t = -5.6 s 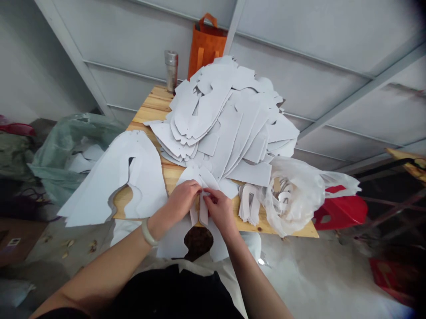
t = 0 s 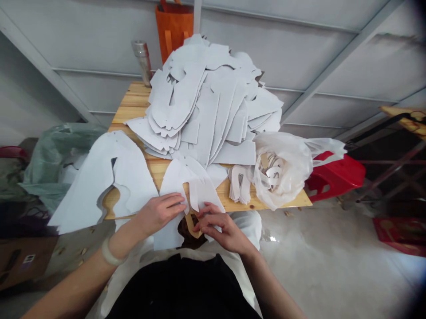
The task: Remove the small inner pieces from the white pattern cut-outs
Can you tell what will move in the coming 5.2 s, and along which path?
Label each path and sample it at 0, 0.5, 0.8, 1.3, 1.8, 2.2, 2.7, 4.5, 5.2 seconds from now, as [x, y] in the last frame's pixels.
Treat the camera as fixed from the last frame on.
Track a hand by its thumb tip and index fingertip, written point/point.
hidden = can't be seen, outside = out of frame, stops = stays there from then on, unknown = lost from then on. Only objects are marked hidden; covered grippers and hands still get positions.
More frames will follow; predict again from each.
white pattern cut-out sheet: [189, 181] [189, 181] [189, 181] [189, 181] [189, 181] [189, 181] [186, 182] [99, 163] [104, 162]
stack of white pattern cut-outs: [177, 93] [177, 93] [177, 93] [177, 93] [177, 93] [177, 93] [177, 93] hidden [212, 207]
brown backing paper: [192, 226] [202, 234] [202, 236] [208, 244] [195, 252] hidden hidden hidden hidden
left hand: [180, 209]/[187, 208] [180, 210]/[186, 211] [180, 210]/[187, 212] [185, 206]/[187, 210] [194, 203]/[197, 188] [183, 201]/[183, 186] [181, 195]/[181, 181] [147, 197]/[157, 194] [138, 174]/[148, 163]
right hand: [199, 228]/[197, 234] [198, 230]/[205, 238] [199, 234]/[205, 242] [209, 255]/[212, 263] [202, 245]/[184, 248] [197, 218]/[192, 201] [198, 218]/[193, 201] unknown

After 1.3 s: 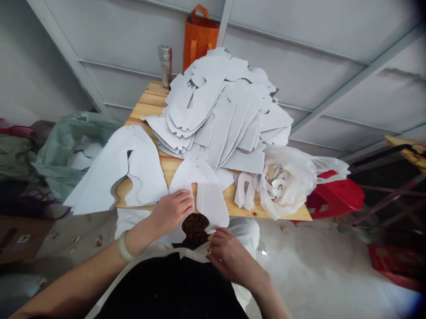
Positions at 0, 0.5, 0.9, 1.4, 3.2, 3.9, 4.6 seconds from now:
white pattern cut-out sheet: [197, 182] [197, 182] [197, 182] [194, 181] [119, 152] stops
stack of white pattern cut-outs: [195, 100] [195, 100] [195, 100] [195, 100] hidden [219, 207] [207, 203]
brown backing paper: [210, 244] [198, 250] hidden hidden hidden hidden hidden
left hand: [193, 204]/[193, 208] [200, 203]/[205, 189] [191, 199]/[192, 185] [188, 194]/[189, 181] [160, 191]/[169, 189] [158, 167]/[165, 159] [186, 201]/[195, 194]
right hand: [210, 254]/[212, 262] [205, 244]/[188, 244] [202, 217]/[200, 200] [202, 217]/[199, 201] unknown

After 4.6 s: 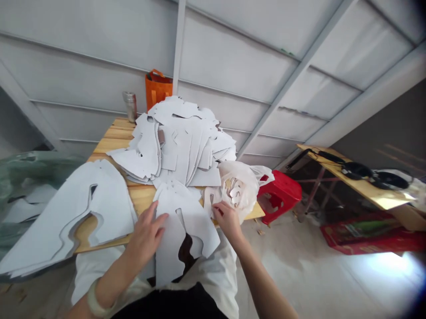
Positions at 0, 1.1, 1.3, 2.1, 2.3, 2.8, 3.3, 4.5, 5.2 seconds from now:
pale U-shaped adhesive strip: hidden [209, 201] [210, 201] [212, 202] [211, 201] [214, 198] [216, 204] [172, 240] [171, 245]
left hand: [159, 224]/[168, 216] [157, 223]/[163, 214] [157, 223]/[163, 214] [187, 208]/[191, 203] [207, 187]/[207, 191] [215, 189]/[214, 187] [216, 191]/[214, 189] [173, 227]/[174, 226] [169, 246]/[171, 239]
right hand: [215, 208]/[211, 208] [206, 202]/[210, 205] [206, 200]/[212, 204] [213, 197]/[218, 200] [212, 200]/[216, 202] [214, 203]/[217, 203] [223, 208]/[223, 207] [183, 239]/[187, 236] [171, 247]/[168, 257]

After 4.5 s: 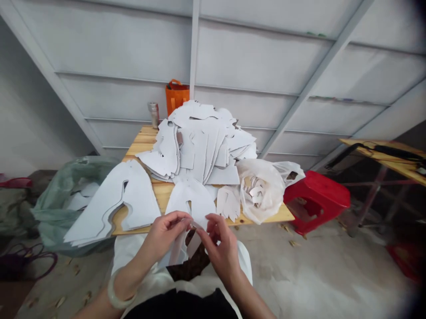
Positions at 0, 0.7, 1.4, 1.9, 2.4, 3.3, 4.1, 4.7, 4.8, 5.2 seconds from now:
pale U-shaped adhesive strip: [189, 230] [188, 235] [190, 230] [190, 230] [188, 231] [186, 227] [178, 227] [188, 238] [186, 241] [184, 237]
brown backing paper: hidden hidden hidden hidden hidden [187, 229] [192, 237] [185, 248] [185, 249] [183, 251]
left hand: [190, 218]/[191, 219] [186, 235]/[188, 230] [184, 240]/[194, 233] [184, 240]/[193, 235] [184, 237]/[189, 238] [181, 233]/[186, 235] [169, 222]/[171, 226] [177, 232]/[177, 238] stops
right hand: [199, 230]/[203, 228] [188, 237]/[186, 246] [188, 232]/[188, 240] [189, 233]/[187, 243] [187, 240]/[186, 249] [188, 236]/[186, 246] [201, 230]/[201, 241] [193, 240]/[202, 212] [192, 243]/[194, 224] [192, 246]/[182, 252]

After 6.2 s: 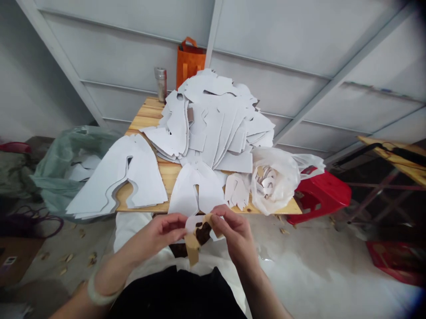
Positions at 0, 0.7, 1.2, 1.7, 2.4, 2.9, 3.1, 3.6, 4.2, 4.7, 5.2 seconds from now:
pale U-shaped adhesive strip: [196, 222] [198, 219] [195, 219] [186, 215] [196, 212] [200, 218] [197, 215] [199, 199] [200, 196] stops
brown backing paper: [193, 245] [200, 225] [200, 217] [198, 216] [200, 211] hidden hidden hidden hidden hidden hidden
left hand: [188, 229]/[192, 227] [196, 217]/[193, 220] [195, 216]/[191, 221] [182, 206]/[177, 213] [173, 213]/[178, 204] [193, 221]/[188, 203] [193, 217]/[183, 207] [192, 195]/[190, 191] [192, 190]/[194, 185] stops
right hand: [213, 215]/[211, 221] [205, 218]/[204, 212] [203, 219]/[198, 225] [194, 233]/[208, 214] [207, 223]/[211, 228] [205, 224]/[211, 225] [204, 222]/[208, 220] [206, 194]/[209, 193] [208, 191]/[205, 185] stops

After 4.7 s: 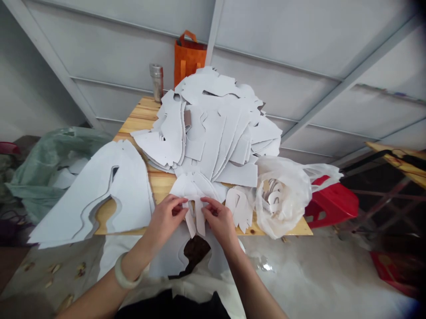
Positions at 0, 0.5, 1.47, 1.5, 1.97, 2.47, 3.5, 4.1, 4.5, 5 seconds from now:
pale U-shaped adhesive strip: [195, 214] [195, 214] [194, 214] [194, 214] [193, 218] [192, 220] [191, 222] [186, 214] [185, 208] [188, 221]
brown backing paper: hidden hidden hidden hidden hidden hidden hidden [183, 215] [183, 206] hidden
right hand: [204, 209]/[199, 200] [204, 209]/[199, 201] [203, 209]/[197, 202] [203, 210]/[197, 202] [201, 215]/[196, 206] [201, 218]/[196, 209] [198, 232]/[194, 223] [192, 226]/[184, 226] [189, 226]/[180, 221] [197, 234]/[193, 238]

